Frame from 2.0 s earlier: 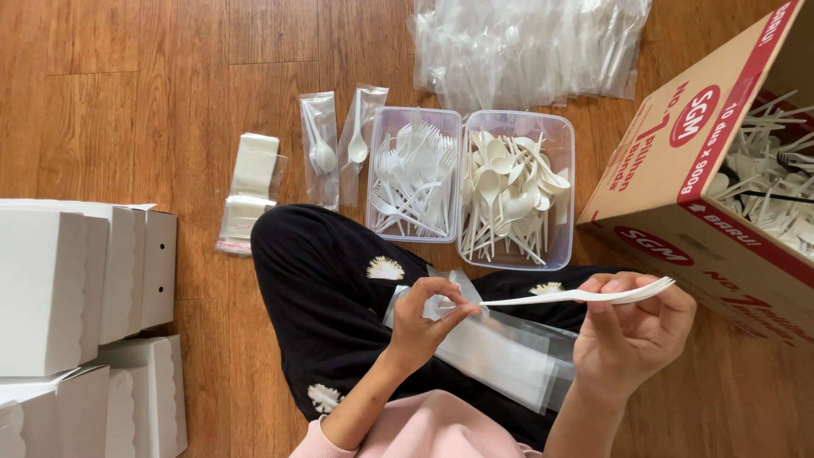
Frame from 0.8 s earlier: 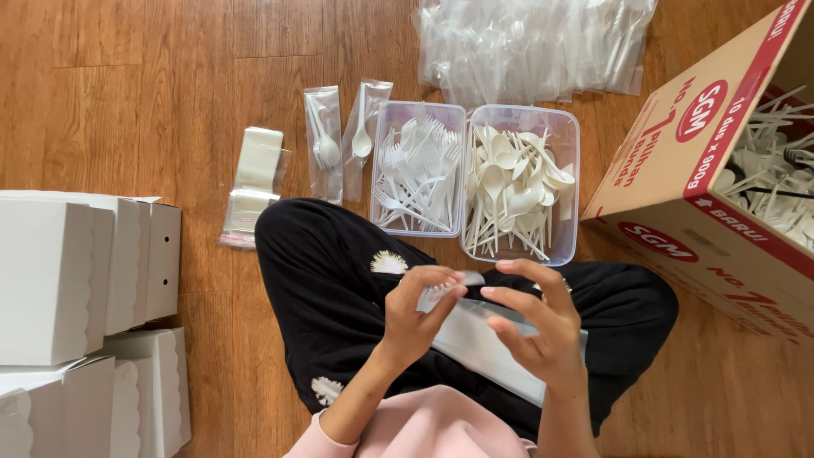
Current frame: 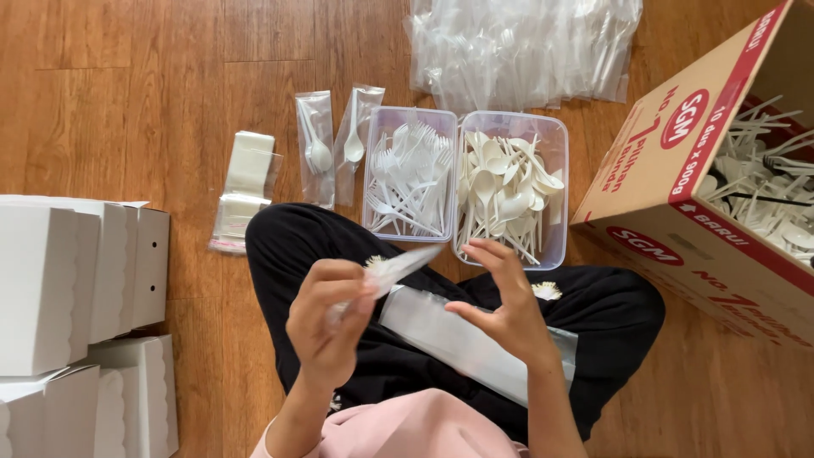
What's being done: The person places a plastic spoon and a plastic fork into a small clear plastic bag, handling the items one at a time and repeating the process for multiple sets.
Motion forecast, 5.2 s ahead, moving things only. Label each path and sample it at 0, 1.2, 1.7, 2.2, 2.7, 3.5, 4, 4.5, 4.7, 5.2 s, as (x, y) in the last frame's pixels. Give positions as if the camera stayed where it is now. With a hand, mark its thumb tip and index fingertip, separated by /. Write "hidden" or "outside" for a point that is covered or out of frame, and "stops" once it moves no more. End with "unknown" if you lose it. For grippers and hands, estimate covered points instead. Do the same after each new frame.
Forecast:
white plastic fork: (379, 276) (315, 129) (335, 104) (347, 112) hidden hidden hidden hidden hidden hidden
clear plastic bag with spoon: (382, 275) (316, 124) (334, 105) (347, 112) (339, 44) (437, 64) (452, 70) stops
clear bag of packed cutlery: (315, 149) (315, 149) (315, 149) (316, 114) (339, 25) (419, 50) (398, 59) stops
clear bag of packed cutlery: (355, 144) (355, 144) (355, 144) (361, 129) (352, 45) (434, 62) stops
left hand: (366, 295)/(368, 293) (309, 162)/(286, 160) (331, 158)/(312, 128) (339, 172)/(338, 168) (318, 12)/outside (435, 42)/(443, 44) (431, 110)/(444, 96) (425, 117)/(417, 82) (435, 125)/(436, 108) (434, 318)/(403, 287)
right hand: (448, 306)/(465, 250) (452, 305)/(459, 242) (457, 296)/(464, 239) (448, 291)/(451, 241) (464, 281)/(469, 235) (483, 275)/(490, 235) (462, 271)/(464, 239) (403, 351)/(391, 362) (378, 391)/(369, 397) (509, 259)/(510, 258)

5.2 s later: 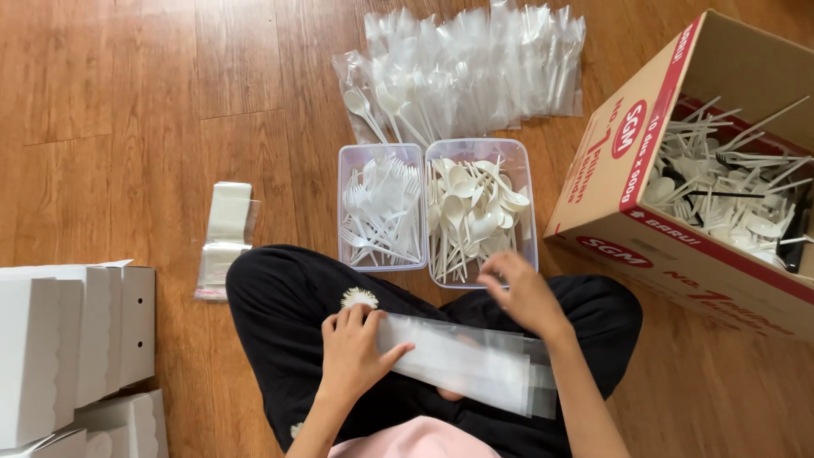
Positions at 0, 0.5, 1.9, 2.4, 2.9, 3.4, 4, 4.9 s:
small clear plastic bag: (460, 361) (443, 338) (414, 300) (410, 298) (403, 308) (387, 297) (391, 300) (395, 308)
white plastic spoon: hidden hidden (529, 305) (500, 301) (404, 311) (378, 300) (381, 305) (386, 310)
left hand: (413, 346)/(380, 318) (389, 330)/(387, 328) (426, 314)/(390, 300) (420, 313)/(383, 299) (417, 314)/(402, 308) (421, 307)/(419, 295) (417, 312)/(408, 303) (395, 302)/(396, 291)
right hand: (480, 280)/(482, 279) (494, 238)/(492, 221) (573, 321)/(622, 291) (548, 313)/(587, 288) (430, 304)/(426, 302) (428, 243)/(428, 249) (400, 215)/(402, 201) (382, 204)/(373, 194)

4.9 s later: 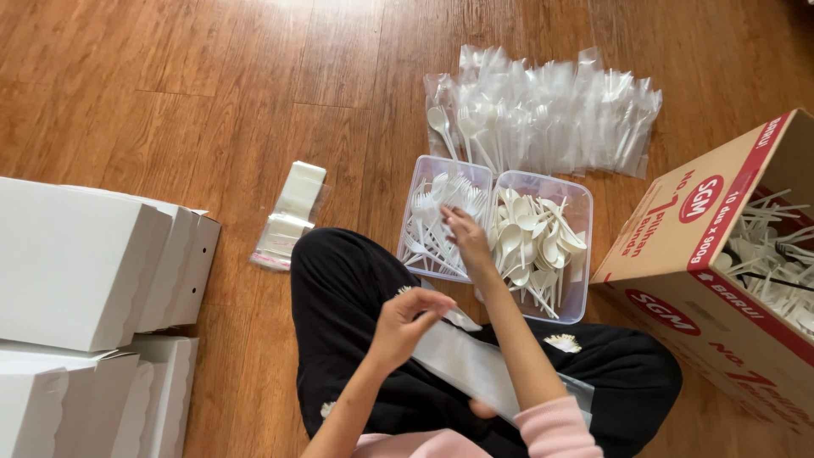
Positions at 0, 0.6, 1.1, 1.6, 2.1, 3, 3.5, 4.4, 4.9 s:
small clear plastic bag: (452, 314) (445, 302) (456, 305) (470, 306) (493, 302) (567, 91) (569, 149) stops
white plastic spoon: (448, 313) (439, 300) (447, 305) (463, 311) (488, 307) (562, 104) (566, 159) stops
white plastic fork: (448, 216) (558, 340) (497, 314) (472, 306) (491, 304) (562, 104) hidden hidden hidden
small clear plastic bag: hidden hidden hidden hidden hidden (503, 364) (503, 364) (488, 375) (500, 334)
left hand: (449, 310)/(452, 300) (435, 300)/(429, 300) (445, 306)/(443, 302) (468, 315)/(471, 311) (488, 296)/(489, 291) (450, 306)/(450, 299) (467, 334)/(452, 318) (427, 341)/(441, 304) (443, 307)/(428, 307)
right hand: (447, 218)/(438, 208) (635, 393)/(597, 359) (537, 342)/(504, 328) (499, 341)/(506, 296) (469, 331)/(471, 324) (542, 128)/(569, 124) (540, 230)/(547, 212) (488, 371)/(494, 370) (507, 269)/(517, 262)

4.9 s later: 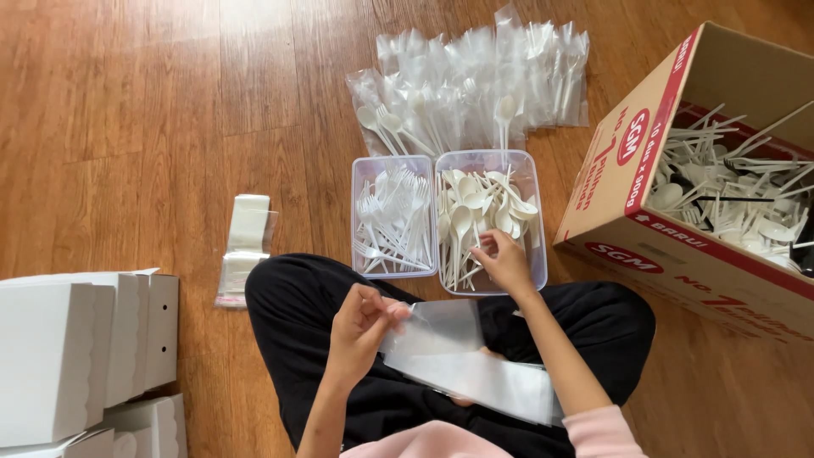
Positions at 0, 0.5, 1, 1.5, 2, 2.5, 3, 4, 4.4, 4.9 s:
small clear plastic bag: (435, 328) (433, 274) (443, 313) (437, 328) (430, 326) (429, 330) (433, 331) (458, 334) (430, 307) (425, 308)
white plastic spoon: (478, 235) (513, 202) (573, 303) (549, 368) (562, 337) (548, 324) (535, 322) (490, 323) (441, 295) (435, 304)
left hand: (395, 308)/(379, 312) (370, 304)/(359, 304) (455, 309)/(425, 269) (462, 325)/(453, 295) (463, 325)/(442, 293) (467, 331)/(447, 298) (465, 332)/(450, 299) (486, 335)/(465, 284) (451, 304)/(427, 272) (442, 302)/(425, 292)
right hand: (469, 249)/(478, 239) (538, 228)/(537, 221) (503, 312)/(508, 305) (467, 330)/(461, 331) (482, 323)/(468, 315) (475, 329)/(469, 317) (467, 331)/(466, 314) (482, 332)/(478, 300) (425, 225)/(429, 225) (428, 198)/(420, 179)

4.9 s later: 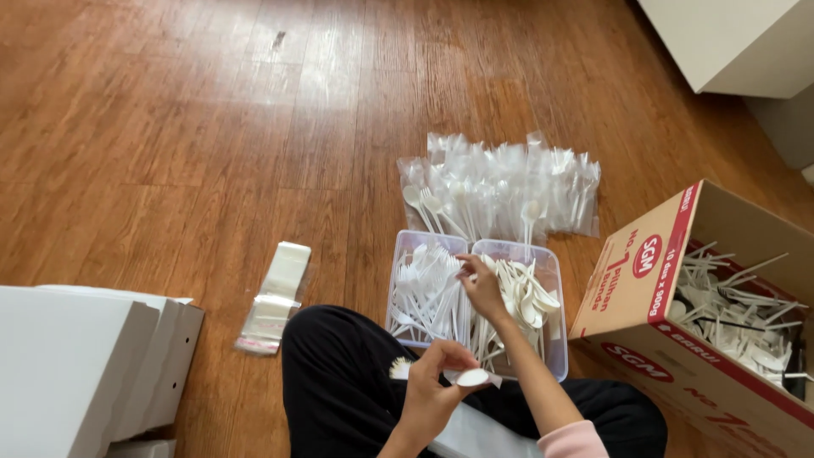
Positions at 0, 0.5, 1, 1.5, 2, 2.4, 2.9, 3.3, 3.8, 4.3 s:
small clear plastic bag: (471, 379) (497, 385) (522, 403) (543, 371) (605, 375) (483, 370) (477, 357) (469, 358) stops
white plastic spoon: (472, 378) (490, 393) (499, 406) (510, 378) (552, 382) (462, 376) (455, 360) stops
white plastic fork: (458, 274) (569, 417) (521, 402) (519, 385) (532, 383) (452, 377) (449, 361) stops
small clear plastic bag: hidden hidden hidden hidden hidden hidden (491, 445) (490, 449) (486, 446) (476, 422)
left hand: (488, 375)/(470, 364) (496, 389)/(481, 364) (513, 409)/(496, 381) (533, 419)/(532, 416) (537, 388)/(535, 378) (431, 357)/(434, 336) (370, 387)/(377, 399) (443, 426)/(454, 396) (435, 410)/(441, 390) (460, 406)/(452, 404)
right hand: (458, 274)/(454, 256) (640, 447)/(636, 445) (532, 412)/(532, 406) (540, 420)/(545, 379) (522, 423)/(538, 351) (484, 392)/(487, 386) (515, 402)/(519, 397) (497, 441)/(505, 435) (518, 426)/(507, 423) (506, 435)/(502, 443)

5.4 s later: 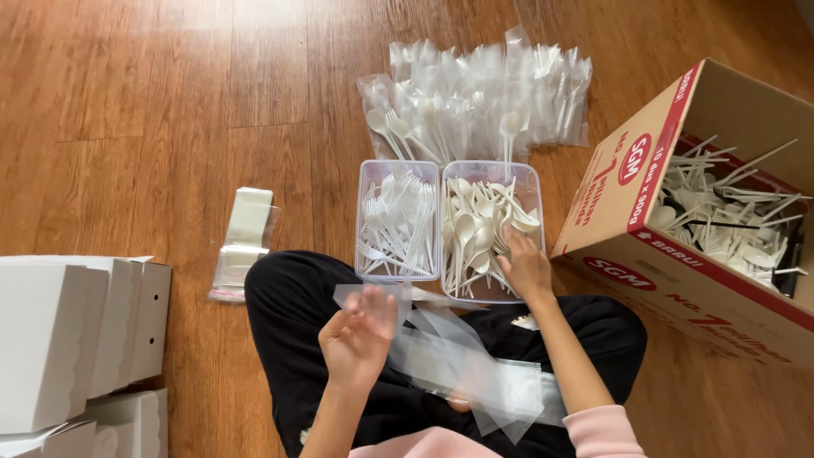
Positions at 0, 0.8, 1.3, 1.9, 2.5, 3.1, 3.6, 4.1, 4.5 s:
small clear plastic bag: (375, 303) (442, 292) (417, 286) (434, 311) (355, 294) (374, 294) (401, 295) (416, 308) (426, 319)
white plastic spoon: (509, 235) (557, 276) (552, 327) (461, 306) (353, 299) (368, 298) (392, 301) (409, 312) (423, 323)
white plastic fork: hidden hidden hidden hidden (404, 239) (425, 238) (438, 231) (514, 314) (513, 312)
left hand: (357, 312)/(351, 317) (458, 322)/(447, 318) (457, 318)/(459, 323) (451, 319)/(452, 319) (346, 306)/(346, 305) (378, 296)/(368, 296) (406, 301)/(397, 301) (426, 317)/(410, 313) (445, 327)/(437, 319)
right hand: (498, 259)/(504, 223) (602, 286)/(607, 284) (617, 336)/(622, 334) (454, 338)/(454, 307) (416, 257)/(404, 247) (415, 251)/(412, 250) (432, 232)/(437, 228) (488, 323)/(469, 315) (452, 326)/(456, 327)

